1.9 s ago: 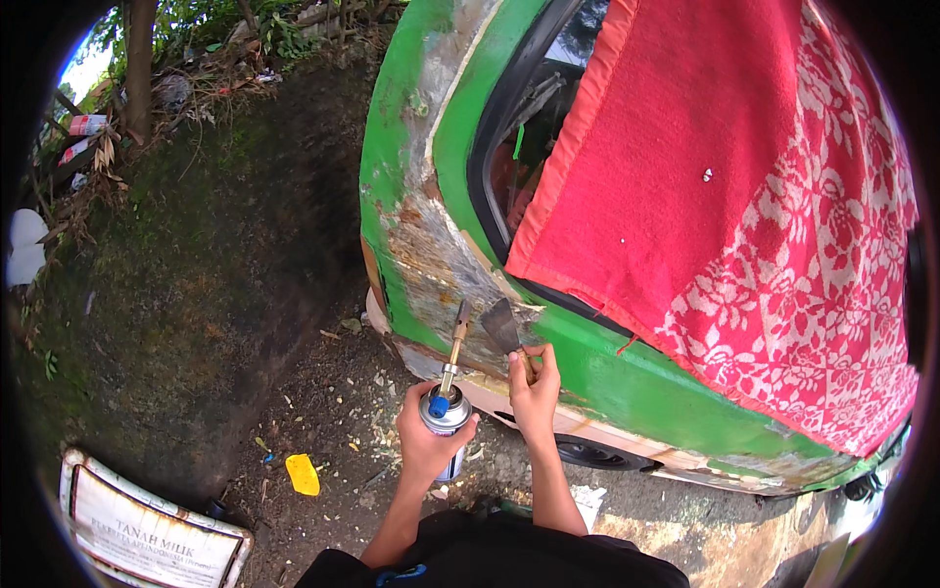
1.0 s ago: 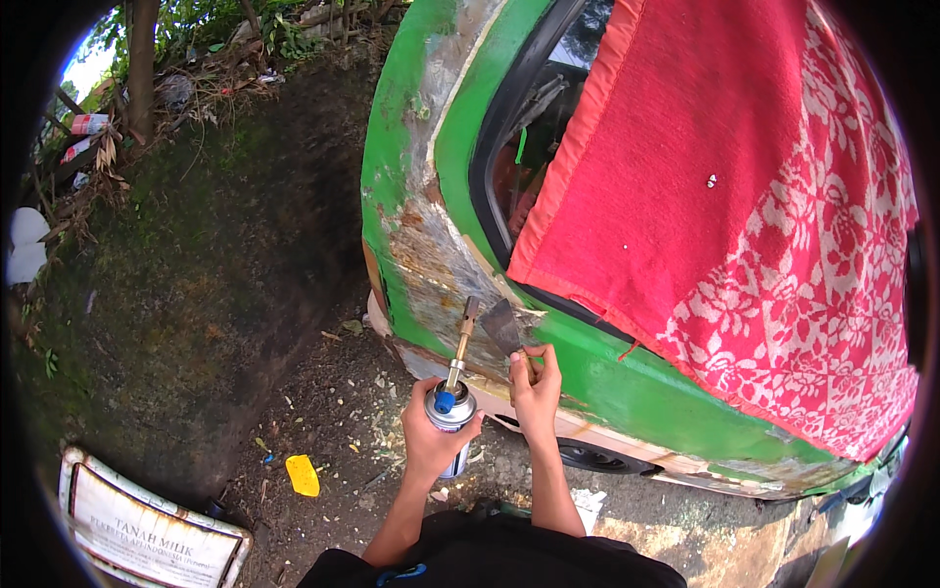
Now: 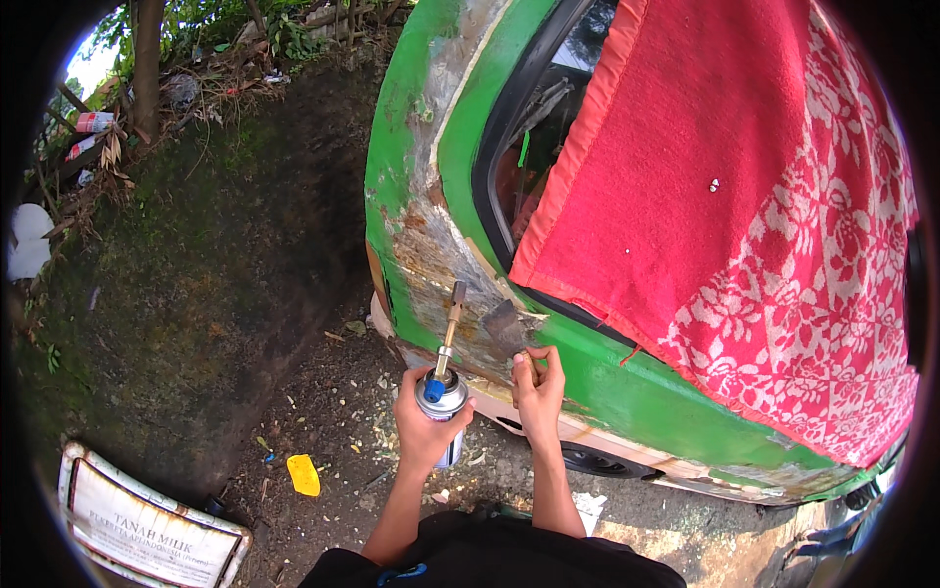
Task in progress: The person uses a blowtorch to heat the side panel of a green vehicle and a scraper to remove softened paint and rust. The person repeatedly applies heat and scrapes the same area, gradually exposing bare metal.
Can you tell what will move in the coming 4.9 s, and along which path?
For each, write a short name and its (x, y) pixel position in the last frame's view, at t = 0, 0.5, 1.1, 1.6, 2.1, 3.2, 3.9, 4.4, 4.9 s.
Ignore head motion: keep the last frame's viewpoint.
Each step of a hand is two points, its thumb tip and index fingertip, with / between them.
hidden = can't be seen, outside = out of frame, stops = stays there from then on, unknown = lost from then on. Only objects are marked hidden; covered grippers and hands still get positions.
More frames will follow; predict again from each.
gas canister blowtorch with blue knob: (439, 390) (441, 388) (448, 404) (458, 411) (410, 411) (378, 421) stops
metal scraper with wooden handle: (513, 341) (514, 340) (514, 345) (521, 351) (507, 318) (504, 315) (497, 316) (487, 300) (493, 305)
left hand: (476, 401)/(439, 376) (477, 401)/(439, 375) (482, 419)/(445, 391) (490, 425)/(457, 399) (449, 419)/(408, 396) (414, 426)/(372, 407) stops
right hand: (518, 355)/(526, 356) (520, 354)/(528, 355) (520, 361)/(529, 362) (528, 366)/(536, 368) (513, 331)/(524, 334) (504, 329)/(518, 333) (496, 330)/(510, 336) (488, 320)/(501, 326) (492, 316)/(505, 323)

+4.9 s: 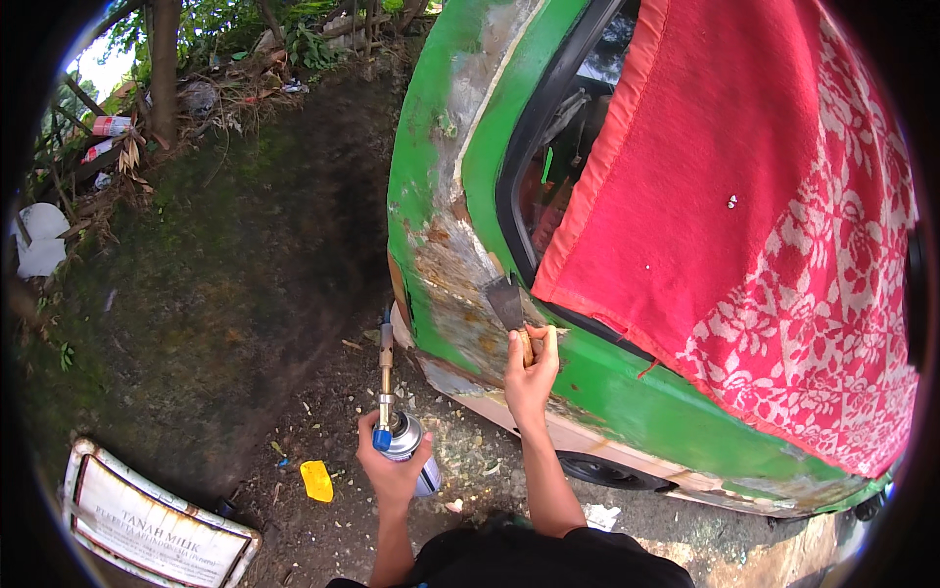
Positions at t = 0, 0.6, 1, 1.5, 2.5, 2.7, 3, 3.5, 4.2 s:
gas canister blowtorch with blue knob: (394, 426) (397, 429) (400, 433) (402, 431) (407, 442) (416, 439) (456, 430) (461, 421) (417, 430)
metal scraper with wooden handle: (513, 318) (507, 305) (504, 292) (501, 315) (488, 296) (509, 345) (527, 351) (529, 344) (526, 339)
left hand: (429, 434)/(387, 415) (433, 437)/(396, 418) (436, 442)/(399, 422) (439, 440)/(400, 420) (443, 446)/(402, 425) (452, 448)/(414, 426) (489, 442)/(453, 416) (494, 435)/(458, 408) (454, 438)/(415, 417)
right hand: (512, 328)/(525, 335) (507, 315)/(521, 321) (503, 304)/(518, 311) (500, 327)/(513, 332) (490, 306)/(505, 309) (511, 359)/(523, 362) (531, 366)/(539, 369) (532, 360)/(543, 363) (529, 352)/(539, 357)

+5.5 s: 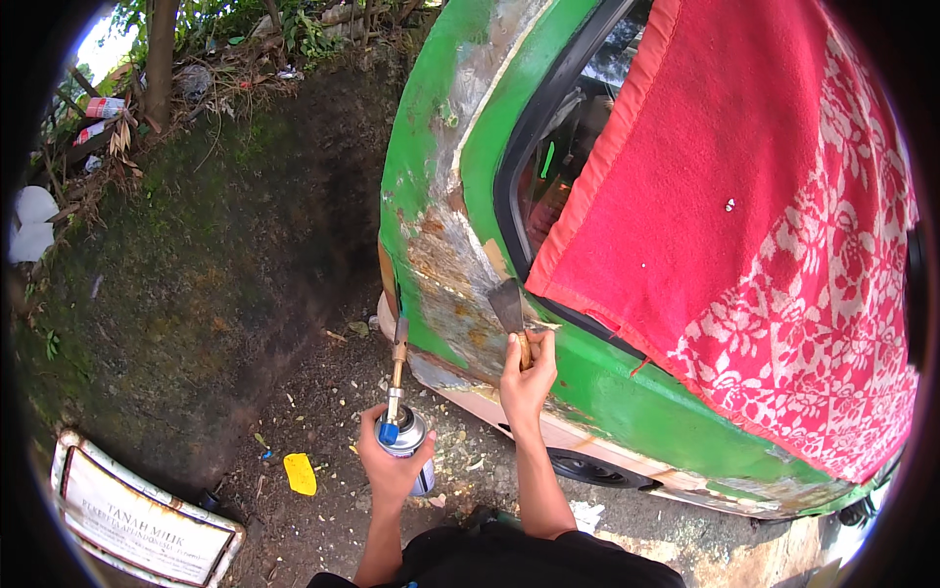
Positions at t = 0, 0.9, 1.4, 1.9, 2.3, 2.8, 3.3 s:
metal scraper with wooden handle: (514, 322) (509, 322) (505, 323) (505, 304) (502, 309) (507, 321) (501, 302)
right hand: (514, 334)/(525, 340) (510, 335)/(521, 341) (504, 338)/(513, 345) (504, 320)/(515, 329) (501, 325)/(510, 333) (505, 333)/(515, 339) (501, 319)/(513, 328)

